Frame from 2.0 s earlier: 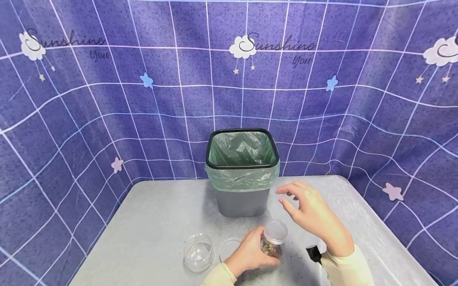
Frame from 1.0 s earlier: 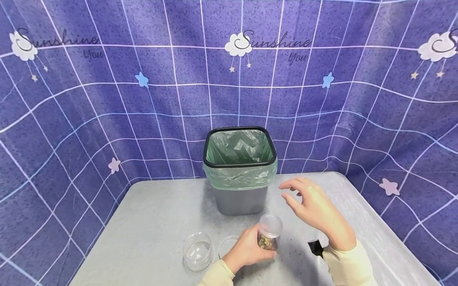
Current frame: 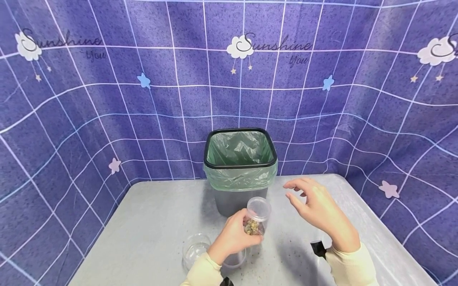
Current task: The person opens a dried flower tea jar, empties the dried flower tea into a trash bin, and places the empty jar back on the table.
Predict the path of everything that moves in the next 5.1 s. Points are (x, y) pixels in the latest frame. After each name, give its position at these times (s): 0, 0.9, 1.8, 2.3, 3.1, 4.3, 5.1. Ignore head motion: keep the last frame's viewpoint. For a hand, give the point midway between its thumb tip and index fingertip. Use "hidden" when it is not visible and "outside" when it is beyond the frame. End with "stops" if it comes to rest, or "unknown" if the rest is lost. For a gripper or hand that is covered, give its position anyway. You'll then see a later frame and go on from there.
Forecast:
clear plastic jar of dried flower tea: (255, 219) (246, 208) (240, 203) (241, 204) stops
clear screw-on jar lid: (259, 208) (256, 198) (258, 194) (260, 196) stops
left hand: (254, 229) (240, 215) (230, 207) (230, 208) (232, 210) (233, 212) (232, 214)
right hand: (282, 190) (279, 189) (260, 191) (254, 193) (253, 194) stops

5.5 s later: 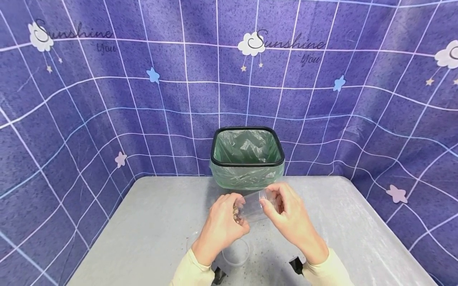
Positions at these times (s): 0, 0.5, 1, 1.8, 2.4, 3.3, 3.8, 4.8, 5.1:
right hand: (259, 198) (258, 198) (258, 198) (255, 200) (255, 201) (255, 204) (254, 205) (255, 209) (255, 211)

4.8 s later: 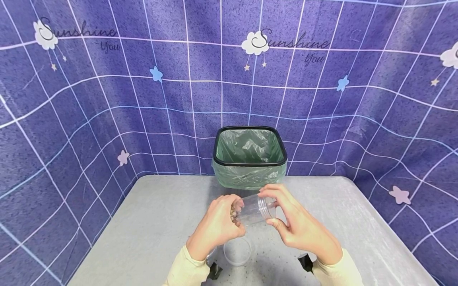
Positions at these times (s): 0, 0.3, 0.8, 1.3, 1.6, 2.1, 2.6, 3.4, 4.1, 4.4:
right hand: (257, 208) (258, 210) (261, 212) (263, 213) (260, 202) (260, 198) (259, 200) (256, 202) stops

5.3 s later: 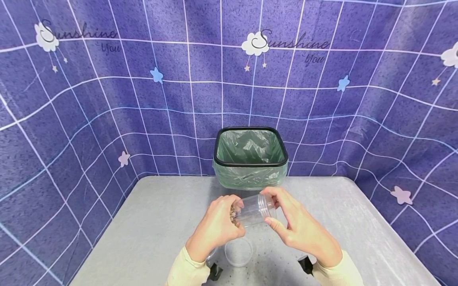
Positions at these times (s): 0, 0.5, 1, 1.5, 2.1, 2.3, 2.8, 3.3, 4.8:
right hand: (258, 206) (258, 207) (260, 210) (261, 210) (265, 212) (265, 212) (265, 213) (262, 207) (258, 203)

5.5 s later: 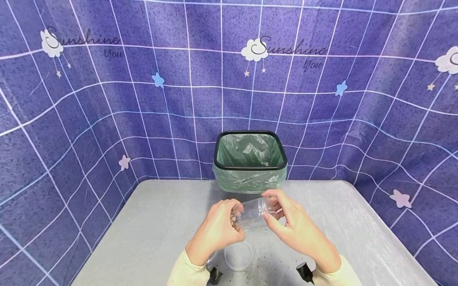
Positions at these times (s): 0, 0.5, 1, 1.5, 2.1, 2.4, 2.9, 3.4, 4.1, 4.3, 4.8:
clear screw-on jar lid: (267, 209) (267, 210) (267, 211) (269, 212) (269, 212) (270, 212) (272, 211) (278, 208) (295, 223) (298, 229) (298, 243)
right hand: (258, 207) (259, 207) (259, 208) (261, 210) (264, 214) (267, 216) (269, 216) (274, 211) (288, 225) (290, 232) (292, 242)

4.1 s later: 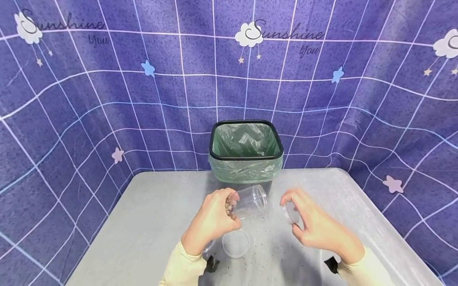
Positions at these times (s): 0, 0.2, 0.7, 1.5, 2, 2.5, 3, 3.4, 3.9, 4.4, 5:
clear screw-on jar lid: (291, 213) (294, 219) (294, 232) (295, 243) stops
right hand: (284, 215) (286, 222) (288, 231) (289, 245) (288, 247) (288, 247) (286, 243) (280, 234) (280, 208) (281, 185) (270, 159)

